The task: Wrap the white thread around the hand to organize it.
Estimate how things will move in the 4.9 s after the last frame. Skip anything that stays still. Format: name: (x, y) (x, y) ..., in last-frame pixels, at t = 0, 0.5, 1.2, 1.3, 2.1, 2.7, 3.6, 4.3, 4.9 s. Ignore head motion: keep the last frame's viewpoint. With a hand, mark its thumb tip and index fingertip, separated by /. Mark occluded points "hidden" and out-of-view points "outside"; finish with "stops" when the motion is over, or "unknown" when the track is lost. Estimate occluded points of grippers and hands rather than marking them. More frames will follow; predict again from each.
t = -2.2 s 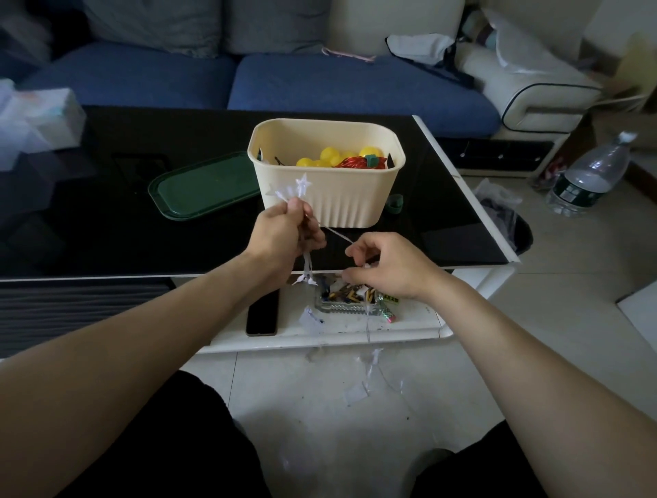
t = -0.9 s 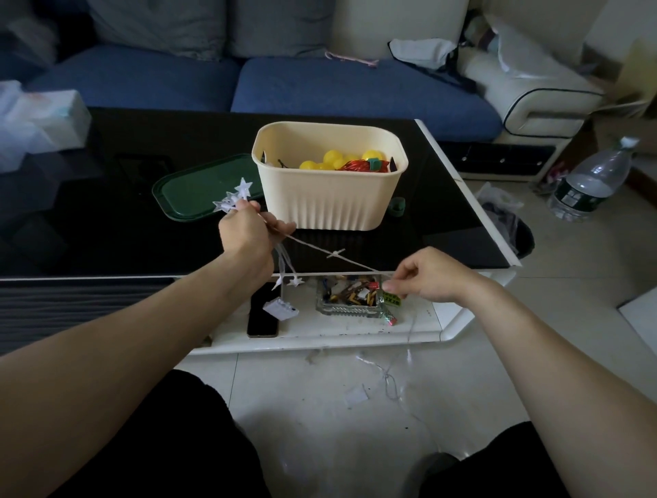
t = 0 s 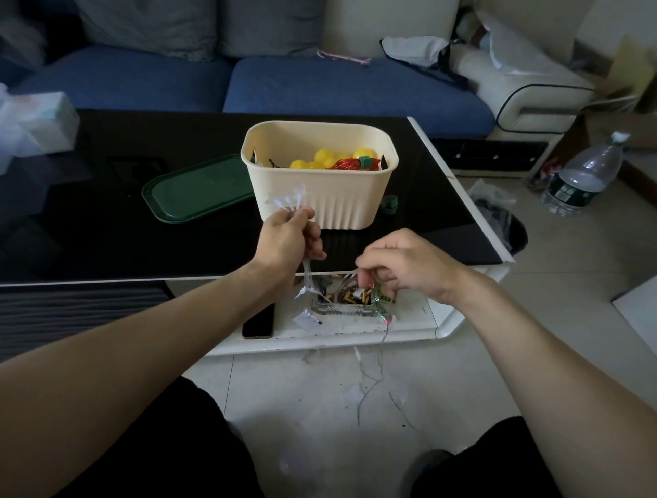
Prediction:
white star string lights: (307, 271) (328, 290) (316, 309) (316, 304) (328, 291) (314, 272) (296, 283) (324, 291) (315, 297)
left hand: (302, 212)/(312, 216) (339, 234)/(349, 243) (352, 249)/(348, 272) (349, 242)/(342, 260) (346, 236)/(352, 257) (306, 215)/(322, 229) (301, 228)/(302, 231) (341, 240)/(345, 260) (339, 237)/(329, 248)
right hand: (358, 263)/(363, 288) (351, 276)/(358, 298) (351, 308)/(363, 297) (355, 306)/(370, 313) (345, 253)/(339, 246) (345, 295)/(354, 287) (371, 278)/(374, 285) (337, 293)/(353, 281) (338, 314)/(345, 301)

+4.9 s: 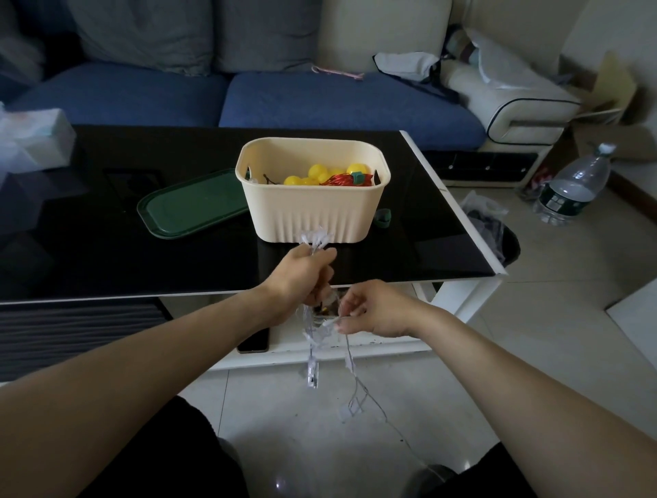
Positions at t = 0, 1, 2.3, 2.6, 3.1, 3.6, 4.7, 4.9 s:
white star string lights: (309, 312) (313, 307) (297, 285) (301, 292) (306, 296) (305, 290) (285, 295) (285, 298)
left hand: (332, 252)/(323, 264) (333, 250)/(340, 278) (285, 226)/(291, 235) (302, 231)/(306, 244) (306, 234)/(309, 245) (307, 226)/(312, 242) (285, 229)/(295, 241) (283, 228)/(294, 239)
right hand: (332, 329)/(339, 315) (338, 268)/(335, 271) (359, 289)/(358, 294) (352, 290)/(350, 294) (370, 274)/(368, 283) (382, 316)/(395, 299) (354, 298)/(381, 325) (365, 290)/(385, 316)

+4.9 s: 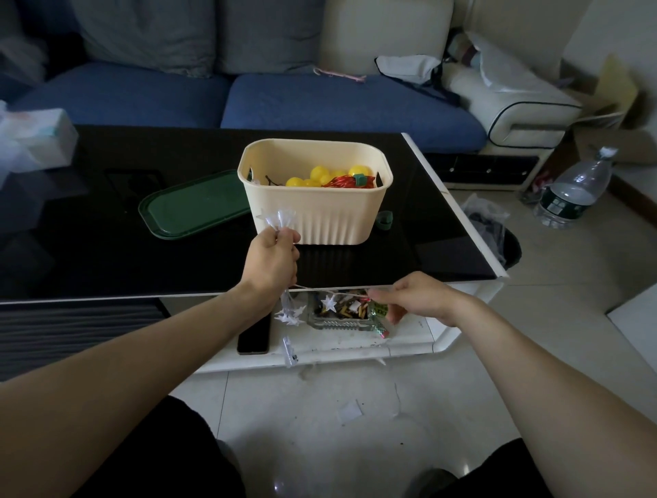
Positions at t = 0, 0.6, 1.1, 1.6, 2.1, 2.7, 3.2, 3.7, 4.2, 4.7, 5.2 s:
white star string lights: (286, 300) (313, 306) (314, 325) (316, 303) (318, 314) (324, 313) (314, 298) (305, 282) (288, 292) (309, 296) (317, 324)
left hand: (285, 230)/(296, 241) (315, 251)/(322, 260) (325, 278)/(334, 289) (315, 252)/(317, 259) (344, 262)/(352, 279) (341, 263)/(347, 284) (317, 243)/(324, 257) (292, 226)/(294, 230) (276, 234)/(283, 234) (307, 239)/(315, 249) (332, 280)/(344, 292)
right hand: (366, 292)/(386, 319) (334, 304)/(338, 312) (323, 304)/(346, 289) (345, 300)/(345, 297) (345, 268)/(347, 262) (347, 260)/(349, 262) (318, 283)/(327, 232) (330, 294)/(342, 305) (382, 304)/(385, 308) (345, 274)/(348, 298) (326, 302)/(334, 297)

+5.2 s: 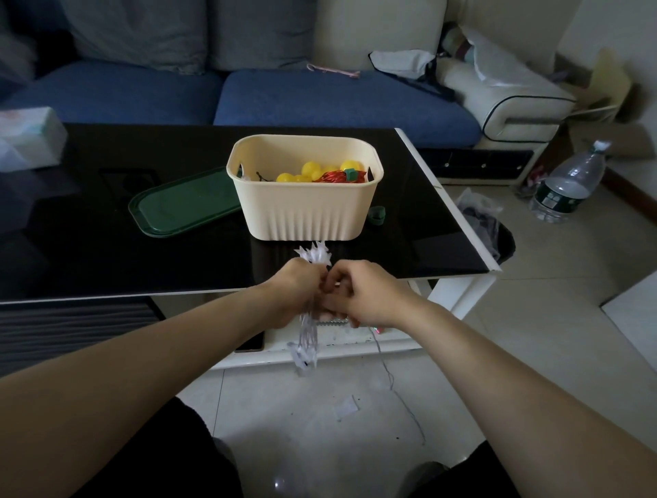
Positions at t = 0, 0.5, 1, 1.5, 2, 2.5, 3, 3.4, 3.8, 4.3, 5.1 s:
white star string lights: (308, 320) (288, 325) (298, 308) (304, 309) (293, 302) (294, 281) (285, 284) (270, 278) (287, 288) (299, 302) (285, 327)
left hand: (323, 276)/(336, 288) (315, 281)/(321, 298) (316, 257)/(321, 267) (322, 257)/(333, 280) (300, 252)/(311, 264) (281, 224)/(294, 234) (275, 218)/(281, 229) (251, 213)/(261, 225) (280, 223)/(290, 233) (297, 243)/(312, 253) (298, 294)/(312, 304)
right hand: (317, 298)/(325, 293) (321, 298)/(341, 291) (338, 272)/(330, 283) (326, 261)/(324, 259) (304, 279)/(305, 253) (319, 322)/(324, 326) (331, 301)/(337, 293) (361, 297)/(365, 308) (337, 301)/(333, 314) (318, 308)/(331, 300) (299, 327)/(322, 308)

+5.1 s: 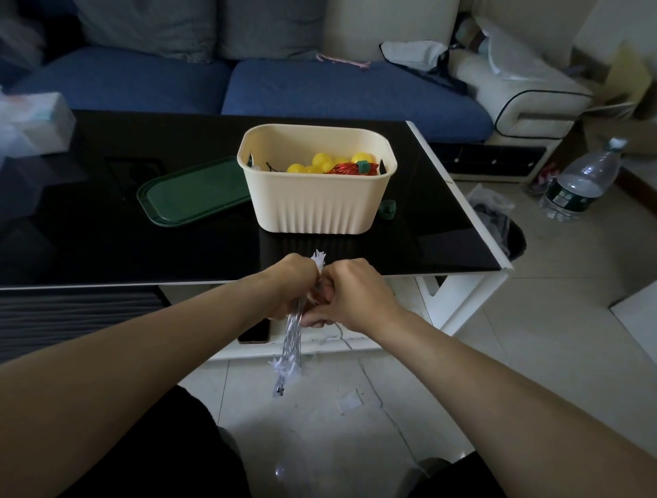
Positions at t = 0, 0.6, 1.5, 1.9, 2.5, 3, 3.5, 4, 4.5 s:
white star string lights: (295, 320) (303, 305) (323, 297) (308, 298) (304, 262) (287, 274) (288, 273) (309, 280) (321, 290)
left hand: (307, 287)/(322, 298) (306, 255)/(316, 260) (336, 251)/(350, 263) (316, 240)/(323, 261) (285, 209)/(297, 216) (277, 210)/(282, 221) (277, 210)/(286, 221) (306, 219)/(317, 231) (325, 238)/(335, 250)
right hand: (309, 320)/(333, 302) (335, 315)/(345, 337) (336, 249)/(340, 251) (312, 282)/(314, 234) (334, 284)/(343, 285) (344, 296)/(368, 317) (378, 301)/(387, 312) (348, 284)/(354, 297) (350, 296)/(332, 298)

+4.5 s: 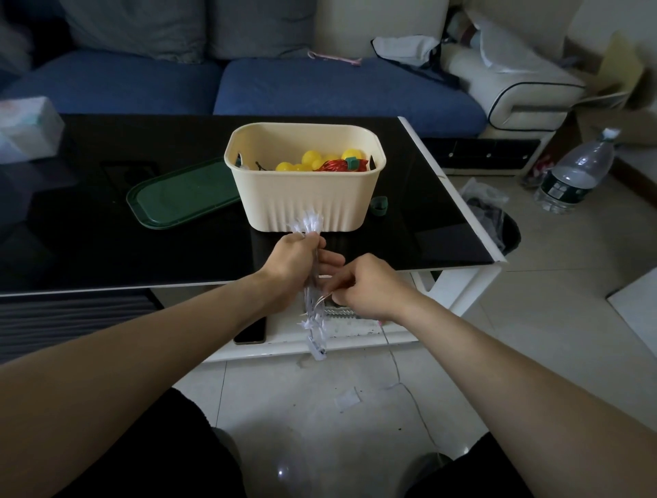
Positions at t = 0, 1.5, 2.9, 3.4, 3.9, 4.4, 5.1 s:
white star string lights: (312, 289) (289, 290) (306, 303) (302, 282) (300, 287) (282, 277) (295, 282)
left hand: (314, 236)/(325, 248) (295, 221)/(303, 234) (324, 242)/(326, 266) (298, 220)/(311, 238) (289, 216)/(297, 231) (248, 205)/(266, 219) (280, 226)/(283, 229)
right hand: (341, 294)/(323, 296) (323, 262)/(322, 272) (329, 242)/(337, 253) (307, 278)/(329, 283) (342, 317)/(341, 313) (372, 309)/(382, 310) (356, 296)/(361, 298)

